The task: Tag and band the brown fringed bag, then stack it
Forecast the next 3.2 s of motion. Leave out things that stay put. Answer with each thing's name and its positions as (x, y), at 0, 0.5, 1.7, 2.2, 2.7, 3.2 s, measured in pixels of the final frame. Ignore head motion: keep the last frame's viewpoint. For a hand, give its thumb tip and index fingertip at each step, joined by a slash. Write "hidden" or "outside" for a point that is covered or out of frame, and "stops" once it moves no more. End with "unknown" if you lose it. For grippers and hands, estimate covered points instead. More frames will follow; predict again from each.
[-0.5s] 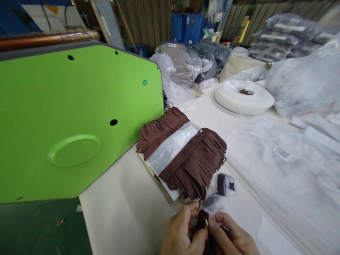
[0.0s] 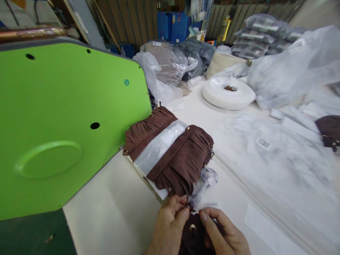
brown fringed bag: (192, 237) (194, 240) (196, 242) (196, 244) (192, 241) (197, 240)
brown hang tag with white string: hidden hidden (240, 238) (240, 234) (238, 234) (240, 227)
left hand: (189, 209)/(190, 204) (194, 211)/(185, 204) (192, 216)/(188, 207) (190, 222)/(187, 207) (193, 219)/(190, 212) (189, 220)/(189, 209)

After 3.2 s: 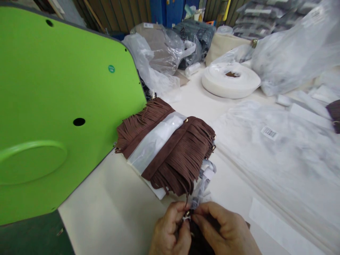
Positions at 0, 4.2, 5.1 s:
brown fringed bag: (199, 241) (189, 233) (186, 238)
left hand: (190, 220)/(190, 207) (174, 202)/(180, 210) (183, 212)/(186, 202)
right hand: (196, 214)/(193, 224) (194, 222)/(187, 216) (193, 212)/(184, 208)

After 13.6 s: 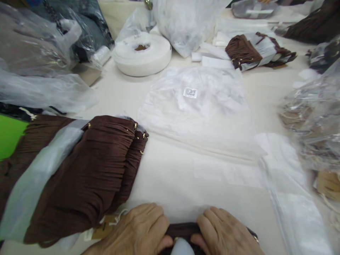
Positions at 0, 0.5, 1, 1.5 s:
brown fringed bag: (194, 239) outside outside outside
white wrapping band: (182, 248) outside hidden hidden
left hand: (167, 231)/(163, 239) outside/(190, 244) (185, 247)/(196, 224) (186, 243)/(191, 220)
right hand: (198, 235)/(203, 238) (197, 235)/(204, 235) outside outside

